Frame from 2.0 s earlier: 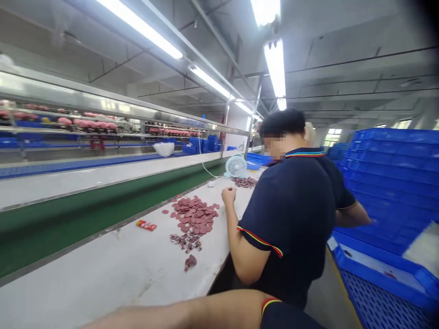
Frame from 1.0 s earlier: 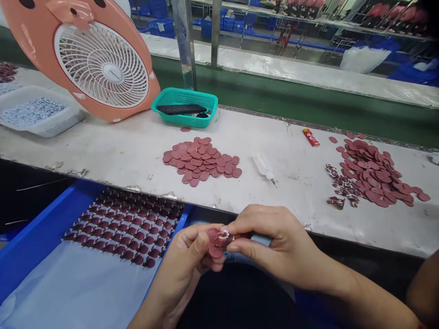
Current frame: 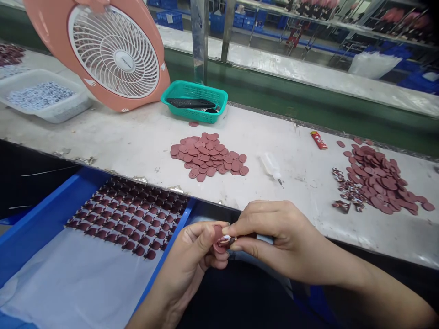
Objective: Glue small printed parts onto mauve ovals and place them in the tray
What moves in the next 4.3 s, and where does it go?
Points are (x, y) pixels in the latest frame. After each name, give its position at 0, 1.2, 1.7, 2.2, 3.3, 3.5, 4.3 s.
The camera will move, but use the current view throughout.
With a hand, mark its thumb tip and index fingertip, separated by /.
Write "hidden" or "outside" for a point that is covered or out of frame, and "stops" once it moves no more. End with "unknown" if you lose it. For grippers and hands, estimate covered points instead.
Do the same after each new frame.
mauve oval: (219, 239) (218, 239) (212, 237) (208, 236) (186, 213) (175, 215) (150, 262)
small printed part: (227, 240) (225, 246) (219, 239) (214, 239) (180, 224) (166, 223) (158, 263)
left hand: (218, 225)/(226, 236) (220, 226)/(229, 229) (212, 224)/(216, 247) (209, 224)/(218, 227) (188, 223)/(184, 225) (169, 220)/(172, 222) (155, 262)/(160, 263)
right hand: (232, 243)/(222, 244) (232, 246)/(216, 243) (225, 242)/(213, 236) (216, 241)/(210, 239) (192, 227)/(183, 222) (180, 239)/(174, 233) (222, 224)/(218, 227)

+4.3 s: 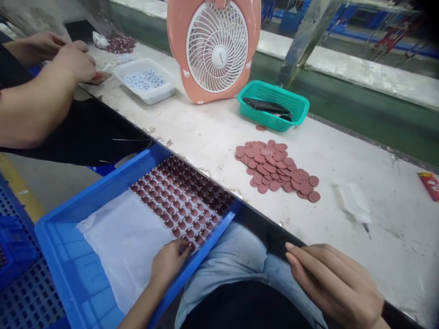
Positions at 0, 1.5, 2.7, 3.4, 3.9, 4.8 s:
translucent glue bottle: (355, 205) (377, 210) (366, 240) (433, 322) (429, 318) (425, 314)
mauve oval: hidden (264, 187) (270, 231) (284, 251) stops
left hand: (188, 246)/(190, 248) (262, 181)/(264, 181) (276, 230)/(267, 217) (286, 257)/(280, 233) stops
right hand: (291, 251)/(290, 254) (387, 195)/(367, 201) (407, 230)/(343, 222) outside/(393, 276) outside/(386, 276) outside/(381, 272)

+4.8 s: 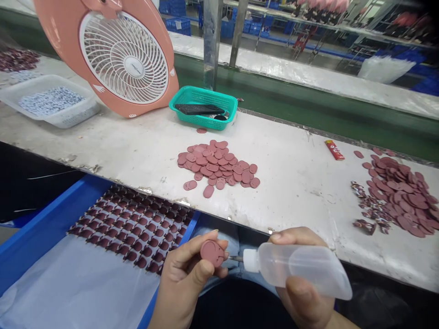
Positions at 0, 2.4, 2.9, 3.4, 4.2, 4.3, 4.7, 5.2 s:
translucent glue bottle: (298, 269) (274, 143) stops
mauve oval: (212, 254) hidden (214, 276) (212, 273) (208, 278) (205, 278) (198, 280) (193, 275)
small printed part: hidden (331, 83) (228, 263) (222, 274) (219, 297) (216, 295) (209, 287) (200, 285)
right hand: (292, 279)/(277, 244) (300, 110)/(295, 112) (229, 283)/(219, 272) (225, 283)/(213, 278) (223, 306)/(200, 303) (223, 298)/(202, 296) (218, 311)/(193, 274) (207, 288)/(193, 291)

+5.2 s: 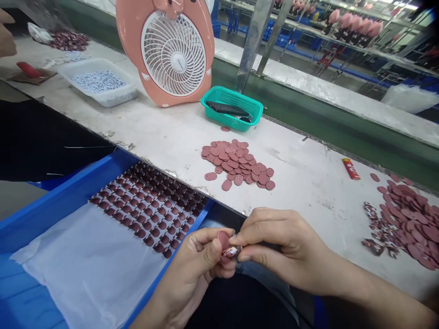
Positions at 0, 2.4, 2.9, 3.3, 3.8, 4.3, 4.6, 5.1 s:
translucent glue bottle: (296, 151) (296, 151) (296, 151) (296, 151) (290, 151) (260, 201) (262, 218) (337, 231)
mauve oval: (224, 244) (75, 217) (79, 214) (82, 211) (86, 207) stops
small printed part: (233, 251) (83, 211) (85, 210) (84, 207) (82, 204) stops
mauve oval: (211, 176) (211, 176) (211, 176) (211, 176) (210, 178) (230, 207) (238, 242) (241, 224)
left hand: (223, 239)/(233, 239) (84, 211)/(77, 209) (87, 210)/(80, 210) unknown

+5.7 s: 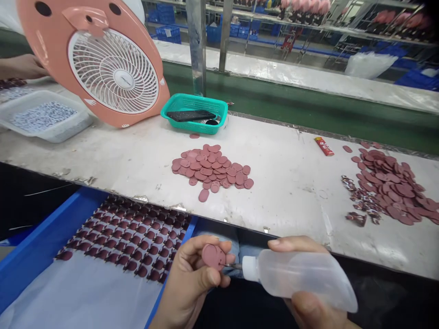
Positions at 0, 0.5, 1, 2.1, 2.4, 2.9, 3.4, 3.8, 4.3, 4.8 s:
translucent glue bottle: (300, 277) (295, 279) (294, 275) (286, 168) (257, 145) (258, 152) stops
mauve oval: (213, 257) (212, 259) (212, 259) hidden hidden hidden hidden (199, 273) (203, 274) (206, 265)
small printed part: hidden (281, 103) (281, 103) (281, 103) (281, 103) (290, 108) (258, 139) hidden hidden hidden
right hand: (303, 289)/(272, 249) (293, 294)/(274, 251) (292, 282)/(269, 248) (298, 157)/(263, 163) (253, 141)/(253, 139) (284, 105)/(286, 104) (260, 145)/(259, 143) (208, 278)/(203, 267) (211, 286)/(204, 279) (209, 278)/(206, 274)

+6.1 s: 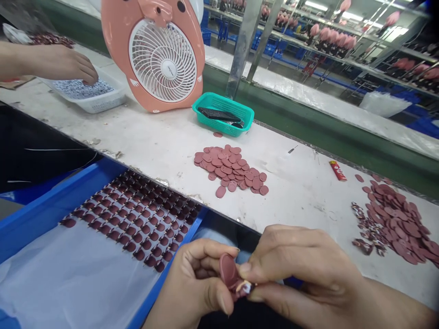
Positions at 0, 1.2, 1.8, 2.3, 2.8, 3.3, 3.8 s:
translucent glue bottle: (281, 162) (281, 162) (281, 162) (281, 162) (281, 162) (277, 165) (261, 208)
mauve oval: (230, 273) (211, 221) (114, 223) (69, 233) (72, 230) (76, 224) (76, 224)
small printed part: (244, 288) (200, 236) (100, 232) (59, 230) (64, 228) (73, 221) (73, 221)
mauve oval: (220, 192) (220, 192) (220, 192) (220, 192) (220, 192) (219, 191) (229, 225)
left hand: (238, 299)/(231, 254) (206, 244)/(199, 232) (110, 228)/(112, 230) (72, 231)/(66, 230) (73, 228)/(65, 229) (212, 212)/(215, 193) (227, 221)/(219, 215)
right hand: (249, 292)/(241, 285) (222, 237)/(214, 228) unknown

